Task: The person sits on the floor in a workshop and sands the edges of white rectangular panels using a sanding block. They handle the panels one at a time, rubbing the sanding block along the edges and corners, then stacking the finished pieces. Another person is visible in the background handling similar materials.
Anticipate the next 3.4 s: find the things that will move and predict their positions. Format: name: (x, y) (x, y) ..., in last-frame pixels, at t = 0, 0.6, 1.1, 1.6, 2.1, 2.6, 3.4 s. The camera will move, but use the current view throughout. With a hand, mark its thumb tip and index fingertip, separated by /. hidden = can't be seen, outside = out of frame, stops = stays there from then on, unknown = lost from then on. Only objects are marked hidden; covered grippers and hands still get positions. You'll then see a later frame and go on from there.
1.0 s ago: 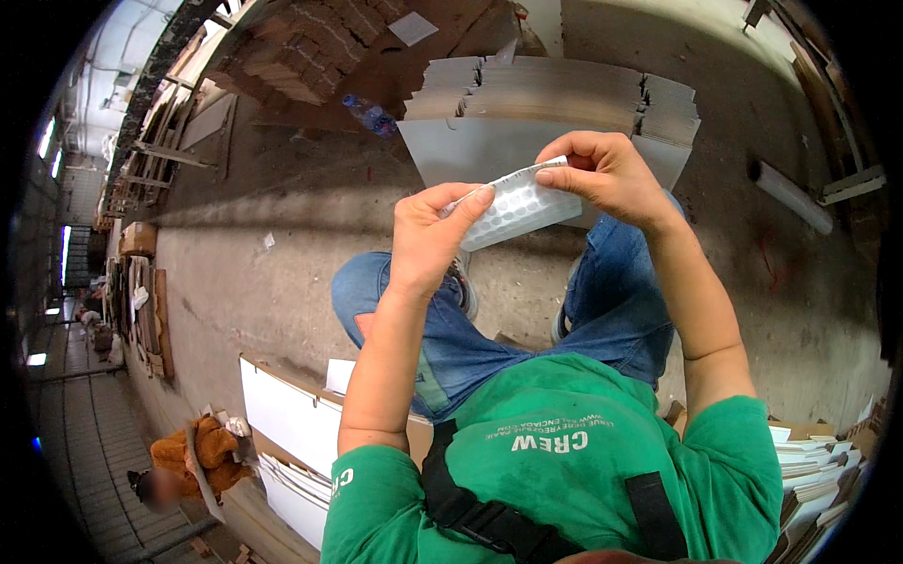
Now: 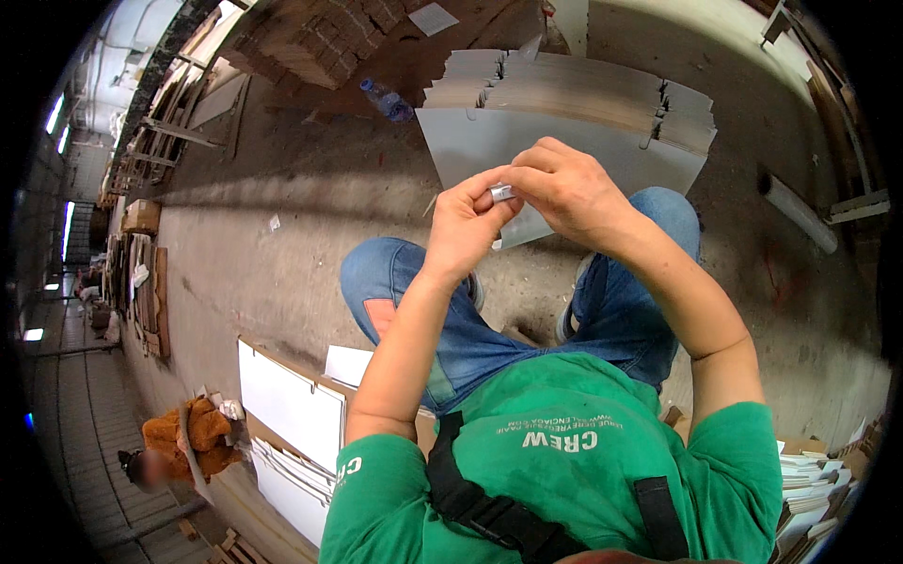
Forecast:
white sheet of round stickers: (519, 221) (551, 192) (356, 107) (371, 138) (399, 133) (401, 145) (406, 129)
white die-cut cardboard panel: (550, 158) (550, 158) (550, 158) (550, 158) (555, 147) (556, 187) (547, 229)
left hand: (519, 204)/(515, 174) (488, 193)/(500, 170) (341, 124)/(317, 108) (392, 131)/(381, 137) (406, 125)/(401, 135) (398, 154)/(392, 144) (427, 122)/(415, 121)
right hand: (530, 194)/(511, 180) (503, 204)/(499, 190) (689, 119)/(671, 106) (660, 175)/(663, 171) (708, 176)/(711, 176) (696, 159)/(701, 153) (677, 202)/(684, 198)

